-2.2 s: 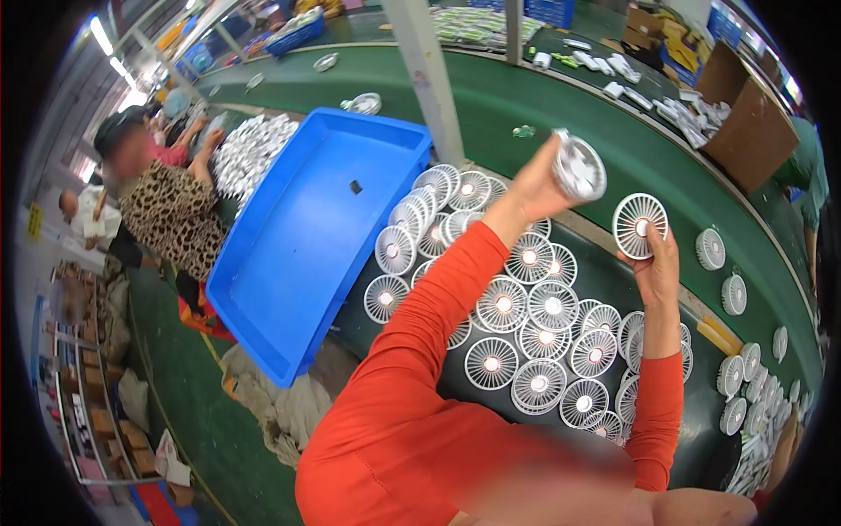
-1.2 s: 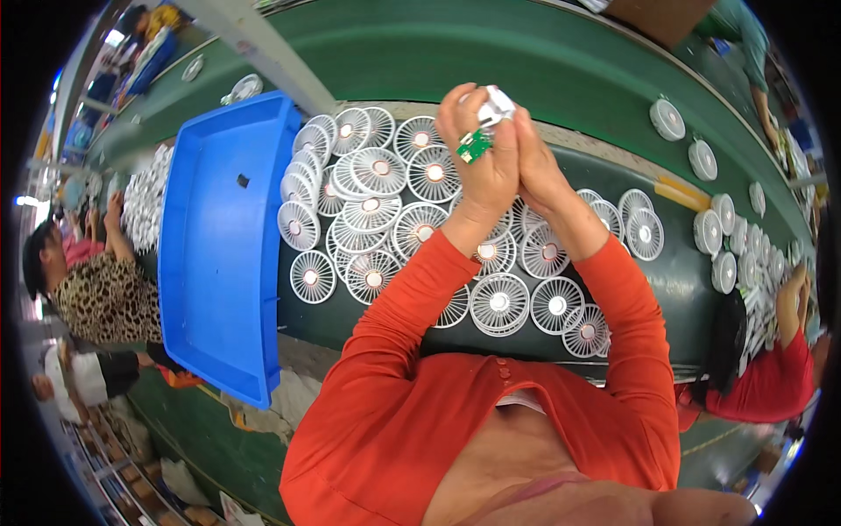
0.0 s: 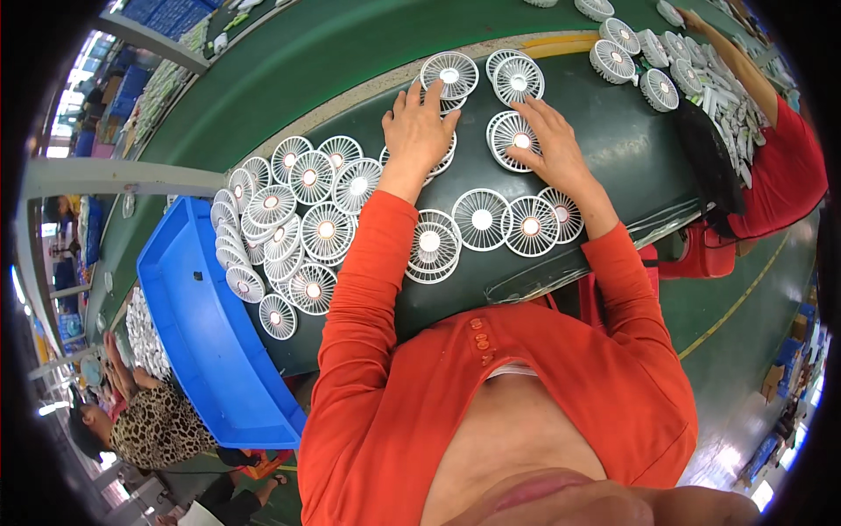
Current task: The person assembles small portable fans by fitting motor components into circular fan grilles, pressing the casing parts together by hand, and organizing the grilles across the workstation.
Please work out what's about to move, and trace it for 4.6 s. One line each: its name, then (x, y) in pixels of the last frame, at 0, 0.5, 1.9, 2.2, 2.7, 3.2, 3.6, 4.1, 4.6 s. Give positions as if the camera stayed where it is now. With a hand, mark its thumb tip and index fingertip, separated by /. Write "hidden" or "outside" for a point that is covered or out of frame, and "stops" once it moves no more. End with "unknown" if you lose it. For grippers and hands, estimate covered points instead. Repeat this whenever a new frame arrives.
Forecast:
white fan head with motor: hidden (212, 152) (212, 152) (212, 152) (212, 152) (240, 130) (316, 83) (389, 111) (382, 115)
white round fan grille: hidden hidden (447, 114) (459, 73) (483, 77) (493, 81) (489, 50) (427, 93) (401, 93)
white round fan grille: (449, 75) (362, 106) stops
white round fan grille: (531, 225) (523, 213) (507, 188) stops
white round fan grille: (518, 139) (504, 129) stops
left hand: (450, 116)/(432, 84) (458, 269)/(447, 228) (404, 136)/(400, 99) (312, 155)/(307, 136) (241, 193)/(239, 183) (233, 141)/(231, 142) (291, 82)/(287, 82) (334, 113)/(361, 94) (368, 133)/(332, 119)
right hand: (509, 151)/(515, 106) (522, 243)/(510, 191) (445, 108)/(438, 94) (448, 80)/(443, 66) (465, 93)/(459, 59) (472, 96)/(462, 60) (460, 82)/(445, 40) (383, 161)/(353, 104) (376, 116)/(353, 103)

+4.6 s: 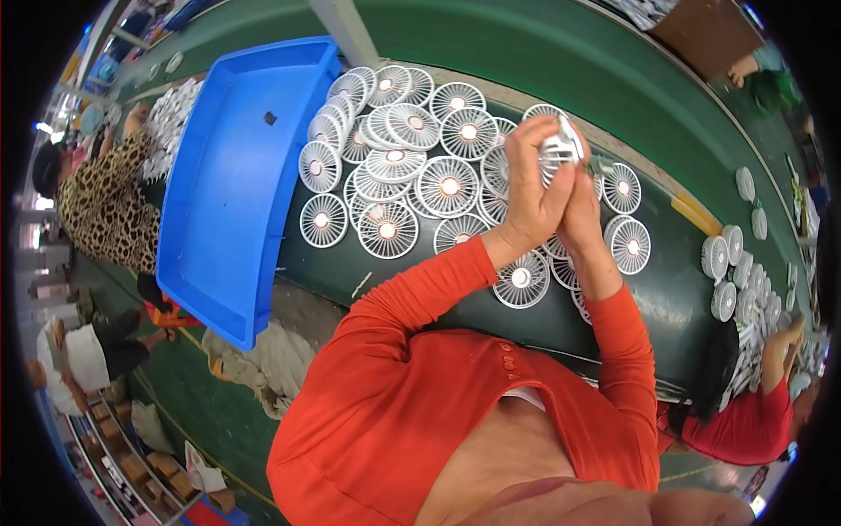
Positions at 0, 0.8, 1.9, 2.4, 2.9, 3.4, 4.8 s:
white fan head with motor: (557, 149) (694, 170) stops
white round fan grille: (573, 142) (699, 172) stops
white fan head with motor: hidden outside outside (508, 26) (583, 139) (577, 127) (659, 156)
white round fan grille: (620, 188) (619, 186) (623, 185) (634, 169) (594, 150) (587, 130) (666, 154)
left hand: (570, 166)/(552, 127) (453, 35)/(439, 14) outside (492, 35)/(482, 19) (557, 108)/(578, 122) (556, 133)/(549, 102) (473, 157)/(476, 139)
right hand: (579, 158)/(560, 125) (604, 200)/(617, 167) (607, 214)/(619, 178) (617, 188)/(636, 154) (566, 170)/(593, 115) (573, 142)/(566, 104) (572, 191)/(590, 162)

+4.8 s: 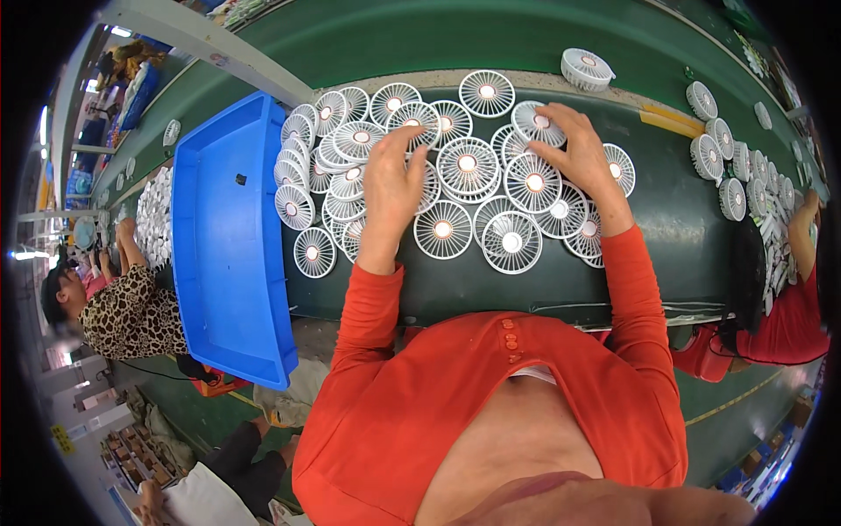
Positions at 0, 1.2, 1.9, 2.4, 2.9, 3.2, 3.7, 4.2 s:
white round fan grille: (511, 242) (509, 248) (504, 221) (505, 176) (498, 193) (499, 195) (503, 198) (507, 202)
white round fan grille: (615, 171) (602, 170) (597, 170) (601, 167) (611, 151) (617, 133) (588, 136) (614, 136)
white round fan grille: (539, 124) (557, 125) stops
white round fan grille: (532, 183) (532, 183) (532, 183) (555, 176) (554, 202) stops
left hand: (423, 150)/(419, 132) (494, 268)/(515, 242) (514, 260)/(513, 230) (499, 181)/(491, 167) (504, 203)/(499, 188) (504, 211)/(501, 197) (502, 217)/(504, 199) (505, 219)/(506, 202)
right hand: (533, 145)/(541, 110) (584, 187)/(609, 136) (588, 175)/(602, 134) (594, 159)/(605, 130) (608, 143)/(621, 127) (613, 122)/(621, 102) (594, 124)/(599, 101) (619, 126)/(620, 113)

